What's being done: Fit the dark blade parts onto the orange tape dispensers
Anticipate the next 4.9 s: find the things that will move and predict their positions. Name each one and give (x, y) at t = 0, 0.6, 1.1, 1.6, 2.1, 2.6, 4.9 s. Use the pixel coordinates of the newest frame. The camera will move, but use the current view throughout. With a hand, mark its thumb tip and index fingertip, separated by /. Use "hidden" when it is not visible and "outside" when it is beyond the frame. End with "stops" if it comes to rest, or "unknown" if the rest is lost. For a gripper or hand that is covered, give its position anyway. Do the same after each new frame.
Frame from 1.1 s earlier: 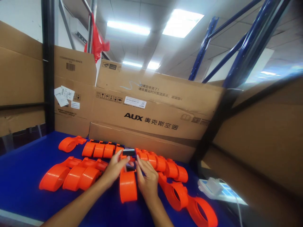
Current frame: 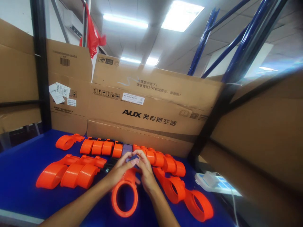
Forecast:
orange tape dispenser: (125, 190) (118, 174) (128, 186) (129, 188) (133, 183) (138, 167) (134, 154)
small dark blue clip: (134, 159) (116, 147) (126, 154) (130, 156) (129, 155) hidden hidden
dark blue side cover: hidden (138, 179) (142, 171) (141, 163) (141, 161) (139, 155) (144, 149)
left hand: (135, 161)/(136, 154) (116, 145)/(127, 145) (126, 153)/(133, 155) (130, 155)/(136, 158) (129, 155)/(133, 153) (129, 156)/(127, 146) (132, 162)/(133, 150)
right hand: (136, 157)/(133, 154) (135, 180)/(137, 179) (142, 168)/(142, 167) (146, 152)/(142, 153) (141, 155)/(138, 153) (143, 159)/(142, 151) unknown

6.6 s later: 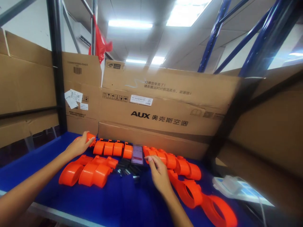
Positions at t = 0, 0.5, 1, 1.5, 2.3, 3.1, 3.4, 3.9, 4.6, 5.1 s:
orange tape dispenser: (90, 139) (88, 147) stops
orange tape dispenser: (87, 142) (87, 142) (113, 148) (135, 153) (143, 168) (128, 168) (129, 170) (130, 172) (137, 179) (138, 181)
thin metal blade: hidden hidden hidden hidden hidden hidden hidden (143, 161) (154, 155) (153, 154)
left hand: (94, 138)/(89, 132) (87, 138)/(85, 134) unknown
right hand: (149, 158)/(145, 157) (151, 157)/(147, 158) (153, 156)/(149, 159) (155, 154)/(152, 148) (153, 154)/(151, 156) (141, 181)/(140, 177) (144, 177)/(142, 176) (151, 160)/(151, 165) (158, 155)/(160, 151) (157, 155)/(159, 152)

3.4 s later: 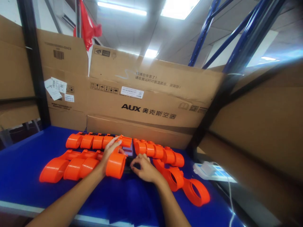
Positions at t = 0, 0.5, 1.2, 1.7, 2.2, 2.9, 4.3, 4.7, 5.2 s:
orange tape dispenser: (116, 161) (117, 163) (125, 170) (126, 171) (126, 170) (130, 174) (118, 162) (122, 166) (127, 175)
thin metal blade: hidden (133, 152) (143, 146) (143, 145) (142, 146) (140, 145) (125, 137) (129, 140) hidden
glossy black roller piece: hidden hidden hidden hidden hidden hidden (134, 160) (139, 156) (137, 149)
left hand: (121, 141)/(121, 137) (122, 141)/(122, 139) (128, 146)/(126, 140) (128, 147)/(127, 141) (128, 146)/(126, 140) (131, 150)/(129, 143) (123, 143)/(122, 142) (126, 146)/(125, 142) (132, 154)/(130, 144)
right hand: (133, 167)/(131, 166) (140, 151)/(140, 155) (147, 146)/(149, 142) (146, 146)/(148, 143) (145, 146)/(147, 144) (142, 147)/(145, 145) (137, 162)/(134, 158) (140, 156)/(139, 153) (140, 153)/(138, 145)

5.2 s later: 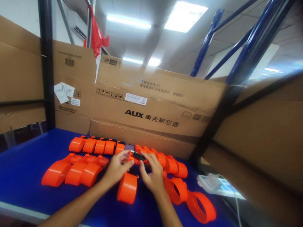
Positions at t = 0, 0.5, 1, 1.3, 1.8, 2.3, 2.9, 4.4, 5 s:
orange tape dispenser: (128, 183) (129, 185) (124, 179) (124, 181) (126, 181) (126, 182) (127, 183) (127, 187) (128, 193)
glossy black roller piece: (139, 156) (136, 156) (131, 151) (131, 151) (131, 151) (131, 151) (131, 153) (134, 155) hidden
small dark blue clip: hidden hidden hidden hidden (145, 160) (140, 155) (141, 155) (140, 158) (140, 162)
left hand: (133, 161)/(132, 151) (134, 162)/(133, 152) (132, 155)/(131, 152) (132, 155)/(130, 152) (132, 155)/(129, 151) (132, 156)/(129, 150) (133, 158)/(130, 151) (134, 159)/(134, 149) (139, 169)/(140, 155)
right hand: (142, 161)/(141, 152) (140, 162)/(138, 152) (142, 167)/(140, 167) (139, 178)/(139, 180) (143, 159)/(145, 158) (140, 159)/(142, 157) (141, 159)/(142, 153) (147, 156)/(144, 148) (145, 159)/(139, 154)

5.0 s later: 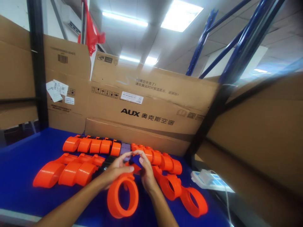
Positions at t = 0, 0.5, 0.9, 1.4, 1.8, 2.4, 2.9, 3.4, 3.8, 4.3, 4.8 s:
orange tape dispenser: (124, 190) (118, 190) (112, 177) (117, 178) (121, 181) (121, 178) (126, 178) (134, 171) (134, 169) (125, 156) (122, 157)
small dark blue clip: (136, 160) (129, 159) (117, 146) (120, 148) (123, 151) (121, 149) (122, 151) (125, 155) (125, 157) hidden hidden
dark blue side cover: hidden hidden (135, 181) (142, 171) (139, 163) (135, 154) (140, 156) (139, 160) (138, 159) (136, 162) (134, 162)
left hand: (134, 167)/(136, 153) (130, 158)/(133, 152) (118, 144)/(126, 146) (120, 145)/(128, 147) (123, 148)/(129, 147) (122, 146)/(129, 147) (122, 150)/(127, 147) (127, 157)/(126, 145) (127, 159)/(126, 144) (127, 160)/(127, 145) (128, 158)/(124, 149)
right hand: (141, 157)/(134, 152) (136, 155)/(132, 155) (133, 181)/(137, 182) (141, 162)/(142, 166) (143, 155)/(145, 160) (137, 155)/(136, 150) (140, 155)/(141, 149) (136, 161)/(136, 151) (136, 161)/(137, 149) (132, 168)/(136, 150) (131, 167)/(134, 152)

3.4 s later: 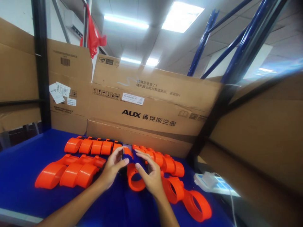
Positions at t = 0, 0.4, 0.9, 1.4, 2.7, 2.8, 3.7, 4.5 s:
orange tape dispenser: (135, 173) (135, 171) (126, 158) (123, 158) (128, 160) (124, 155) (59, 147) (58, 146)
orange tape dispenser: (87, 174) (87, 174) (87, 174) (87, 174) (87, 174) (87, 174) (87, 174) (91, 167)
dark blue side cover: (140, 161) (139, 161) (137, 164) (135, 163) (142, 152) (138, 147) hidden hidden
left hand: (128, 159)/(127, 147) (128, 160)/(127, 146) (128, 161)/(128, 147) (129, 160)/(125, 151) (131, 160)/(129, 147) (127, 154)/(126, 142) (72, 135)/(65, 132) (83, 174)/(104, 159)
right hand: (137, 163)/(137, 153) (137, 163)/(138, 150) (133, 169)/(137, 152) (132, 169)/(135, 154) (149, 155)/(141, 149) (150, 155)/(141, 149) (147, 154)/(138, 154) (145, 156)/(137, 156)

